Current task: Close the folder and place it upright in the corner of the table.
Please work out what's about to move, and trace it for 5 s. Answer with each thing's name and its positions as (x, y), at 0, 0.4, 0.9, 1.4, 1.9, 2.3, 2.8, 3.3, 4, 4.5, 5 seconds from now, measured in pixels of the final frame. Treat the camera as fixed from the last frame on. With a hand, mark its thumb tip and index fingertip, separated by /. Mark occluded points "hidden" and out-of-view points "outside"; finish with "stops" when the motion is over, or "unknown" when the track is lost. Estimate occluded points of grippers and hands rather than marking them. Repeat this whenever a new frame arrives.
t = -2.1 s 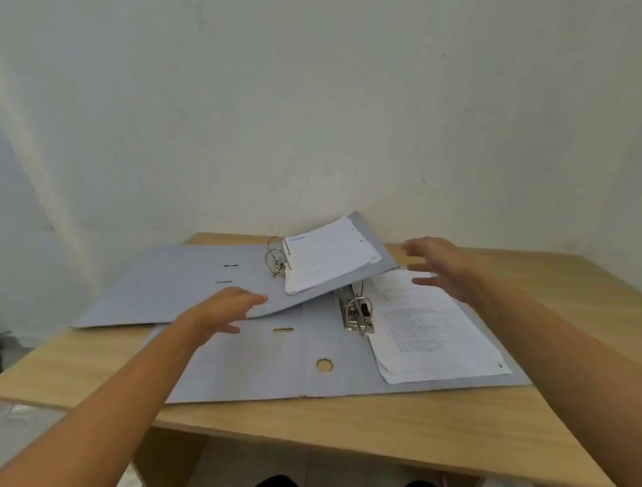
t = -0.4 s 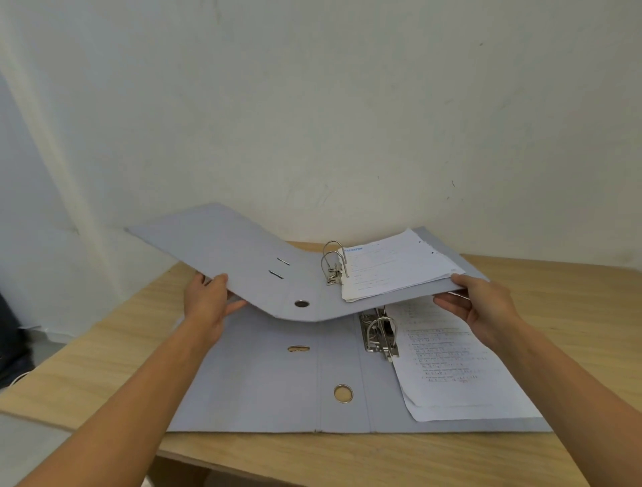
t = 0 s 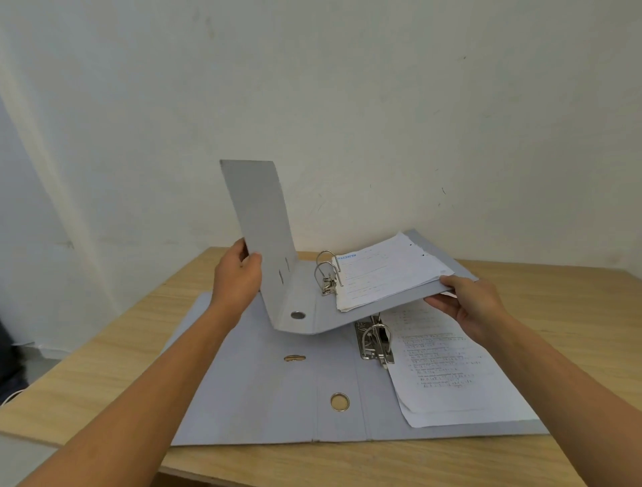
grey lever arch folder with small papers: (326, 279) (356, 269) (374, 264) (375, 276) (374, 276) (377, 255) (458, 220) (609, 239) outside outside outside
left hand: (257, 254)/(264, 238) (317, 253)/(322, 226) (358, 291)/(376, 257) (317, 259)/(321, 256) (330, 262)/(327, 282) (332, 251)/(332, 261) (411, 229)/(410, 230) (625, 285)/(542, 259) outside/(624, 284) outside outside
right hand: (437, 279)/(443, 275) (434, 275)/(439, 270) (448, 274)/(435, 272) (435, 287)/(435, 286) (430, 288)/(431, 292) (440, 290)/(440, 279) (533, 283)/(554, 271) (560, 376)/(605, 290) outside outside outside

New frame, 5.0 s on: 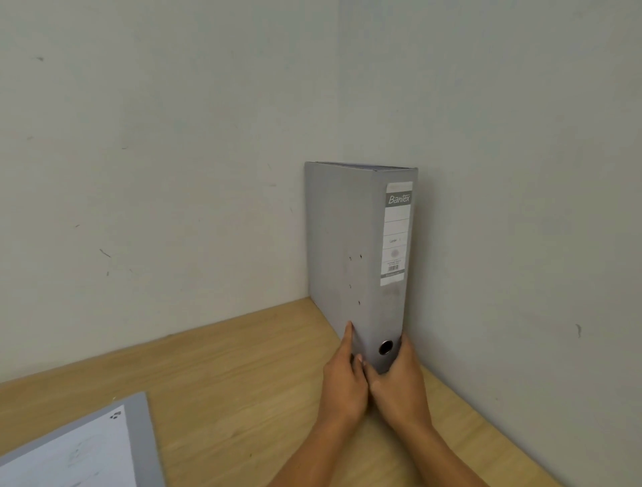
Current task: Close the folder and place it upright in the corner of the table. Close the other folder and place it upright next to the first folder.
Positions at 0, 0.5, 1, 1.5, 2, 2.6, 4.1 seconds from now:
grey lever arch folder with small papers: (361, 256) (370, 252) (374, 252) (356, 261) stops
grey lever arch folder with handwritten sheets: (90, 450) (90, 450) (90, 450) (90, 450) (90, 450) (90, 450) outside
left hand: (357, 355)/(345, 320) (385, 344)/(360, 311) (375, 353)/(365, 321) (383, 380)/(373, 347) (342, 432)/(335, 398) outside unknown
right hand: (359, 358)/(391, 328) (373, 343)/(403, 328) (375, 353)/(410, 332) (381, 375)/(408, 354) (334, 427)/(358, 402) outside outside

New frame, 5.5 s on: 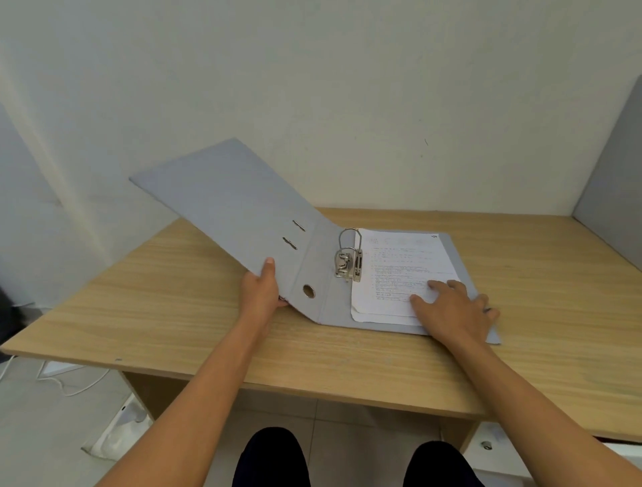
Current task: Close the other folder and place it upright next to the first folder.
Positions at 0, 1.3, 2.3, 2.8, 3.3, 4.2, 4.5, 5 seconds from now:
grey lever arch folder with handwritten sheets: (326, 261) (416, 259) (403, 271) (403, 272) (396, 270) (416, 226) (471, 186) (573, 214)
left hand: (270, 259)/(277, 258) (363, 274)/(350, 246) (353, 243)/(353, 248) (354, 239)/(356, 246) (353, 236)/(356, 250) (397, 195)/(384, 208) (501, 201)/(441, 193) (561, 300)/(521, 257)
right hand: (413, 296)/(431, 284) (489, 263)/(481, 247) (470, 288)/(471, 281) (365, 263)/(371, 245) (387, 263)/(395, 245) (463, 272)/(484, 253) (461, 282)/(489, 213) (547, 298)/(580, 247)

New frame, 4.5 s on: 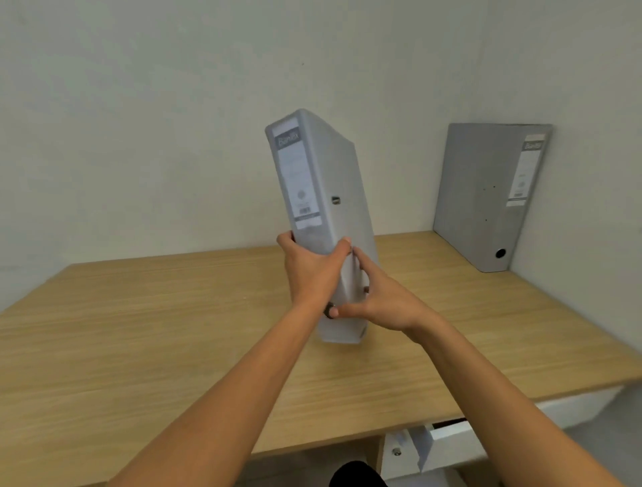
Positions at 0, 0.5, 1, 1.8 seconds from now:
grey lever arch folder with handwritten sheets: (326, 226) (409, 239) (447, 228) (462, 194)
left hand: (350, 237)/(306, 234) (412, 310)/(384, 277) (449, 300)/(421, 261) (477, 253)/(450, 230)
right hand: (327, 314)/(348, 246) (401, 311)/(418, 264) (448, 314)/(452, 284) (480, 261)/(487, 267)

